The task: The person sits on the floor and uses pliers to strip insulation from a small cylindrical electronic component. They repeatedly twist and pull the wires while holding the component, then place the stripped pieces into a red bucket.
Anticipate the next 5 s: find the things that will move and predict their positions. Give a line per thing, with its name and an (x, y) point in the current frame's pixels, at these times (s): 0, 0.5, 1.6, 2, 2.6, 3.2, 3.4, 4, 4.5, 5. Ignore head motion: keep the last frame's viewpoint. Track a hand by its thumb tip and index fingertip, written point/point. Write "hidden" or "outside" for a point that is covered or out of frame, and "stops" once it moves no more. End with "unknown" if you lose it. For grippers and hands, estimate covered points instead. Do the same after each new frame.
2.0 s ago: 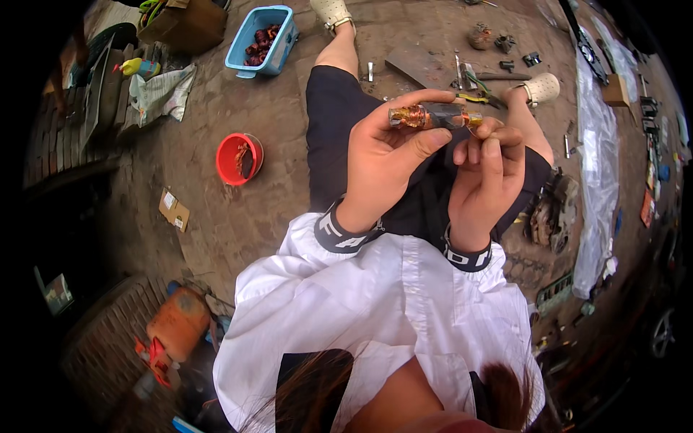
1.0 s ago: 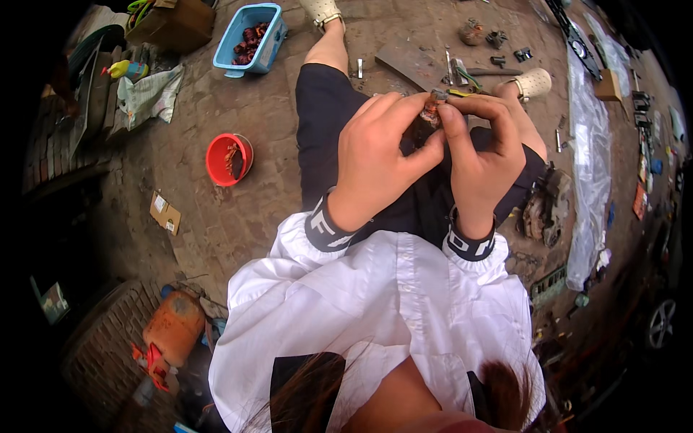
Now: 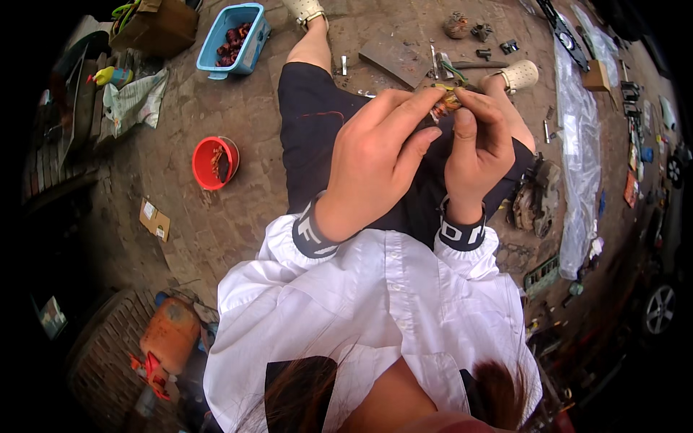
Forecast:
small cylindrical motor armature with copper windings: (443, 106) (439, 78) (412, 28) (392, 15) (392, 9) (416, 17) (418, 17) (417, 23) (387, 14) (389, 9)
left hand: (428, 131)/(438, 92) (419, 87)/(444, 62) (408, 28)/(422, 16) (395, 21)/(398, 13) (397, 15)/(396, 8) (415, 21)/(417, 6) (417, 18)/(420, 4) (418, 22)/(423, 24) (390, 6)/(395, 10) (391, 6)/(394, 9)
right hand: (455, 107)/(458, 94) (450, 86)/(447, 72) (436, 34)/(432, 32) (424, 45)/(421, 42) (399, 64)/(404, 54) (429, 17)/(423, 19) (430, 19)/(424, 20) (432, 22)/(427, 24) (420, 36)/(417, 42) (409, 56)/(407, 61)

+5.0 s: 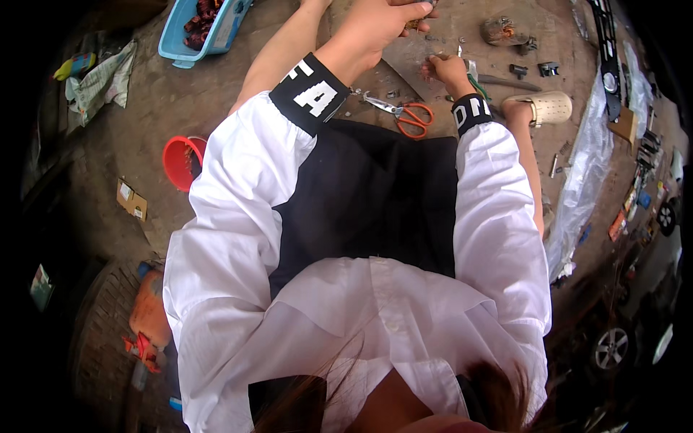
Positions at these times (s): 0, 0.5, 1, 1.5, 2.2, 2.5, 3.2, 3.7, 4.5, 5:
small cylindrical motor armature with copper windings: (422, 9) (455, 36) (472, 47) (470, 53) (468, 54) (462, 54) (465, 59) (462, 51) (470, 51) (463, 56)
left hand: (427, 7)/(430, 9) (459, 49)/(466, 25) (473, 56)/(488, 33) (457, 58)/(485, 35) (460, 62)/(478, 44) (457, 66)/(472, 47) (458, 66)/(467, 51) (459, 53)/(468, 48) (466, 49)/(471, 46) (463, 43)/(449, 64)
right hand: (428, 53)/(424, 58) (477, 49)/(476, 38) (497, 57)/(492, 44) (483, 62)/(491, 38) (495, 70)/(499, 55) (483, 68)/(485, 51) (485, 70)/(485, 56) (493, 59)/(481, 49) (490, 59)/(483, 49) (492, 65)/(486, 54)

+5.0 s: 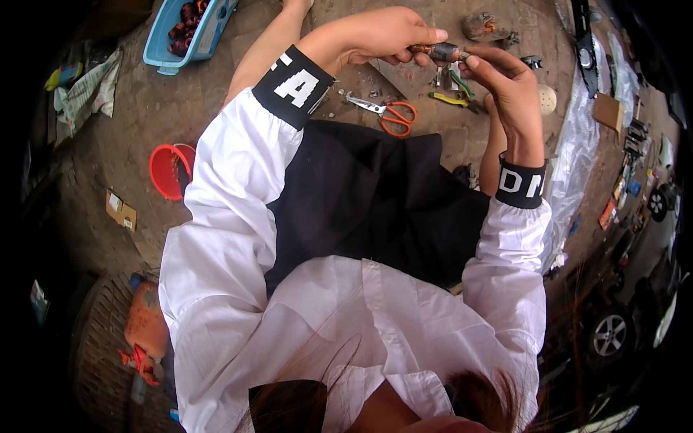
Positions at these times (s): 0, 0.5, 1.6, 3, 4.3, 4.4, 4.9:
small cylindrical motor armature with copper windings: (443, 52) (459, 48) (454, 51) hidden outside outside hidden
left hand: (443, 39)/(429, 61) (453, 45)/(446, 43) (446, 43)/(436, 51) outside outside stops
right hand: (472, 60)/(467, 50) (482, 52)/(473, 47) (472, 55)/(463, 47) (413, 59)/(409, 60) (405, 61)/(410, 56) (405, 61)/(410, 57) (418, 60)/(413, 59)

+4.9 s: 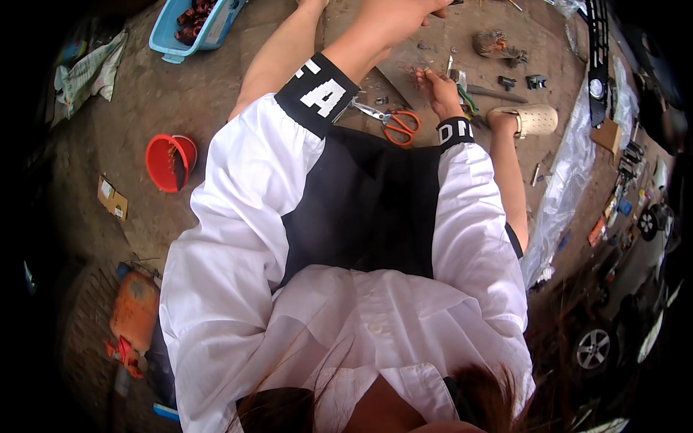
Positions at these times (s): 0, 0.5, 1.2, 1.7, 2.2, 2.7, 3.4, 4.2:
small cylindrical motor armature with copper windings: hidden hidden (485, 65) (486, 79) (485, 83) (487, 89) (485, 63) (482, 73)
left hand: outside (451, 1)/outside (481, 77)/(485, 54) (483, 86)/(483, 70) (486, 67)/(480, 98) (485, 71)/(479, 108) (480, 74)/(475, 60) (478, 87)/(476, 63)
right hand: (426, 71)/(422, 70) (443, 108)/(443, 109) (501, 92)/(512, 69) (508, 95)/(511, 83) (512, 103)/(509, 93) (523, 111)/(522, 98) (535, 126)/(541, 119) (509, 100)/(509, 91)

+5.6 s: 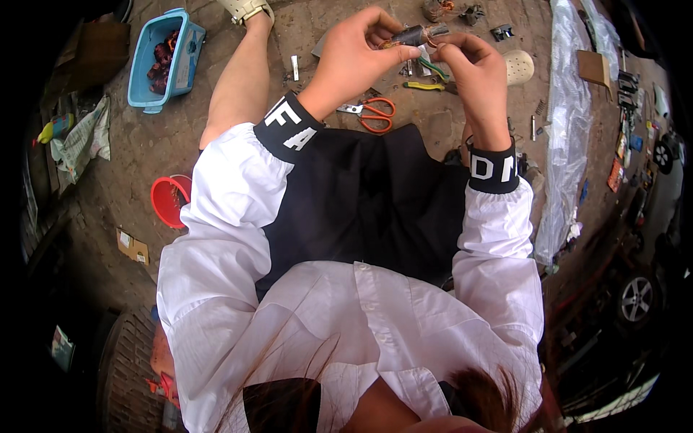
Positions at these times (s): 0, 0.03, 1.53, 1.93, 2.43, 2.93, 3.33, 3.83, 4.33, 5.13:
small cylindrical motor armature with copper windings: (409, 37) (409, 37) (381, 7) (382, 2) outside (391, 8) (395, 20) (401, 21) stops
left hand: (409, 52)/(397, 36) (409, 52)/(397, 36) (373, 1)/(382, 10) outside (387, 5)/outside (395, 24)/(381, 7) (398, 33)/(384, 17) (403, 31)/(391, 16) (409, 38)/(397, 22) (408, 36)/(395, 23)
right hand: (439, 48)/(433, 42) (440, 48)/(433, 41) (476, 29)/(470, 30) (381, 63)/(385, 69) (410, 23)/(407, 27) (423, 13)/(424, 9) (419, 23)/(421, 24) (431, 24)/(427, 22) (435, 30)/(431, 26) (435, 30)/(428, 24)

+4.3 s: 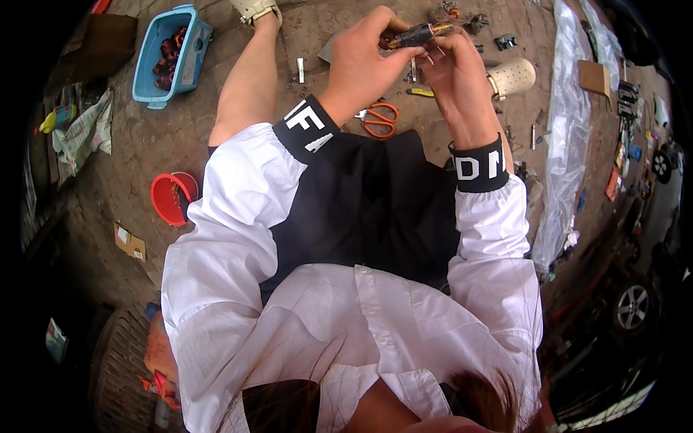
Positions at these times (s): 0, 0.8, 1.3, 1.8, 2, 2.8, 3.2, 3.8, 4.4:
small cylindrical motor armature with copper windings: (415, 36) (414, 31) (419, 34) (416, 35) (417, 40) (409, 51) (423, 124) (430, 228) (380, 165)
left hand: (418, 45)/(407, 29) (417, 43)/(405, 29) (417, 48)/(407, 30) (418, 44)/(406, 34) (421, 55)/(403, 36) (405, 61)/(408, 50) (431, 139)/(423, 120) (427, 231)/(426, 241) (380, 175)/(380, 177)
right hand: (442, 38)/(439, 35) (442, 38)/(436, 32) (455, 42)/(443, 38) (438, 44)/(434, 36) (442, 48)/(436, 41) (433, 61)/(419, 63) (445, 136)/(435, 138) (448, 228)/(436, 228) (410, 160)/(391, 155)

